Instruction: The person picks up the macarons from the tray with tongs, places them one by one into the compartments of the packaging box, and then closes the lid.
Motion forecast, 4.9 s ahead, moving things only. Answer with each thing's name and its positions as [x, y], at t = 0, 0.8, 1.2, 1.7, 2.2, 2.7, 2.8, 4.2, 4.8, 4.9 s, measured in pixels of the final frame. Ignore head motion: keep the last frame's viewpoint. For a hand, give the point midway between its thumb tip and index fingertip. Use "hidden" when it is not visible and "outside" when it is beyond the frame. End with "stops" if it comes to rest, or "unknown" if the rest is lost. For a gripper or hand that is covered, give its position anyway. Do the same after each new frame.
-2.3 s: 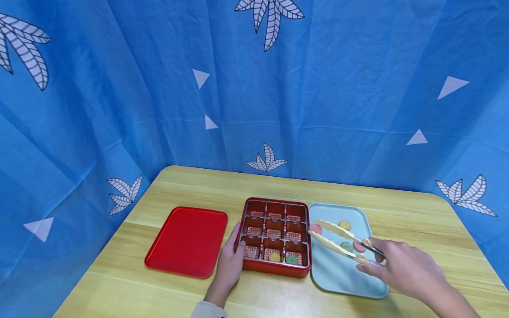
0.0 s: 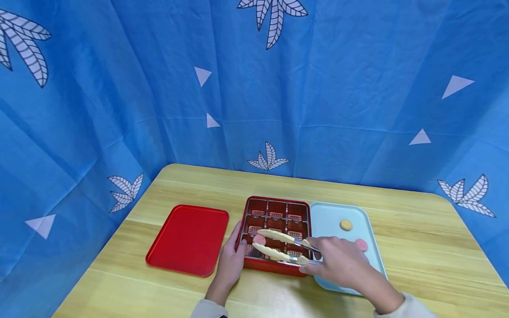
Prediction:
cream-tipped metal tongs: [289, 249] [283, 251] [282, 252] [282, 252] [282, 251] [283, 251] [285, 251] [344, 247] [367, 254] [372, 257]
pink macaron: [259, 240] [254, 244] [253, 244] [253, 244] [251, 252] stops
right hand: [304, 257] [299, 260] [296, 259] [296, 260] [296, 259] [299, 260] [300, 260] [354, 262] [385, 277] [388, 280]

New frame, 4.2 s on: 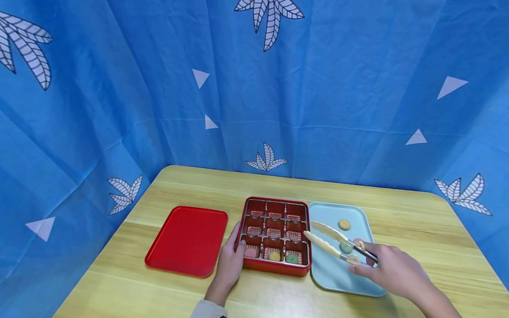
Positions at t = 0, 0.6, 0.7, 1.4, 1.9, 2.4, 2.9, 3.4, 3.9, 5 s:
cream-tipped metal tongs: [342, 246] [365, 253] [370, 256] [377, 263] [376, 263] [374, 263] [373, 263] [371, 260] [368, 256] [351, 244]
green macaron: [346, 247] [346, 247] [346, 247] [346, 247] [345, 245] [344, 245] [344, 244] [340, 242] [336, 237] [319, 227]
right hand: [352, 261] [383, 275] [386, 278] [391, 285] [388, 284] [385, 283] [384, 282] [382, 280] [384, 278] [365, 266]

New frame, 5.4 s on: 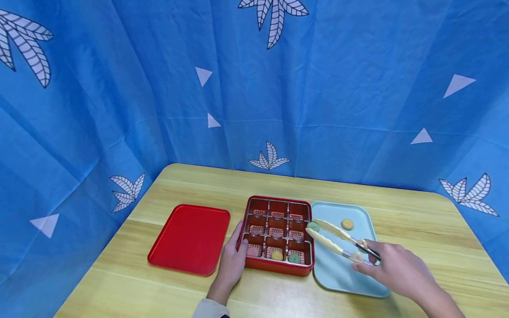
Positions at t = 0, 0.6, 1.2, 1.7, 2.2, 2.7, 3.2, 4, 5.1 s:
cream-tipped metal tongs: [344, 243] [335, 242] [328, 240] [327, 241] [327, 240] [327, 240] [328, 239] [349, 242] [394, 261]
green macaron: [313, 227] [305, 228] [300, 227] [299, 227] [299, 227] [298, 232] [298, 237] stops
right hand: [359, 264] [352, 263] [346, 260] [344, 260] [344, 261] [345, 262] [345, 261] [362, 262] [406, 281]

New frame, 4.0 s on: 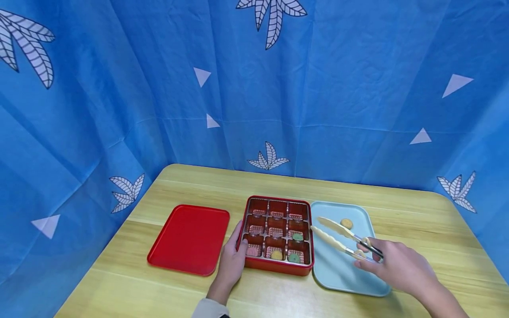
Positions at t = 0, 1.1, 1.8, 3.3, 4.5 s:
cream-tipped metal tongs: [348, 241] [393, 260] [395, 265] [394, 265] [384, 259]
pink macaron: [362, 246] [362, 246] [362, 246] [362, 245] [353, 239]
right hand: [361, 262] [405, 280] [406, 285] [405, 287] [395, 279]

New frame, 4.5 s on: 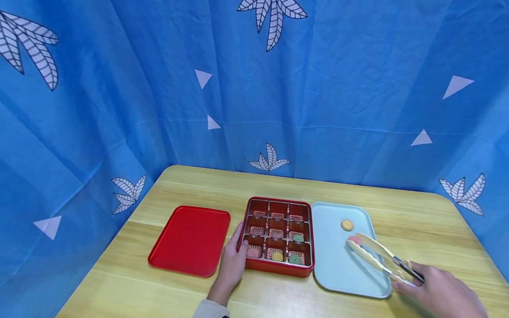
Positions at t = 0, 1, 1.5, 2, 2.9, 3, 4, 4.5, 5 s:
cream-tipped metal tongs: [385, 261] [371, 255] [369, 253] [362, 248] [348, 243] [346, 243] [327, 241] [320, 242] [310, 240]
pink macaron: [354, 240] [339, 235] [335, 233] [328, 229] [315, 225] [313, 225] [296, 227] [290, 227] [281, 226]
right hand: [396, 280] [387, 276] [383, 275] [377, 271] [359, 265] [357, 264] [337, 260] [330, 259] [322, 257]

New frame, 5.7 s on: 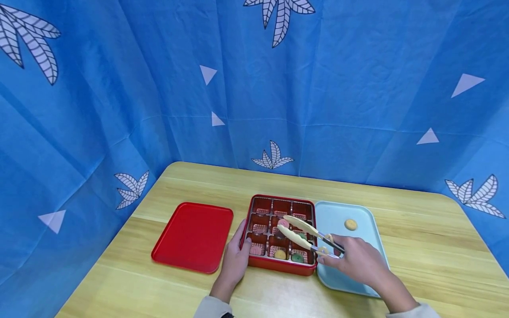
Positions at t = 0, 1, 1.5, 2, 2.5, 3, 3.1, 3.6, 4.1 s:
cream-tipped metal tongs: [312, 238] [313, 238] [328, 237] [343, 236] [354, 239] [368, 240] [371, 240] [377, 241] [377, 243]
right hand: [323, 256] [323, 254] [337, 253] [351, 253] [364, 259] [378, 256] [381, 255] [388, 258] [389, 255]

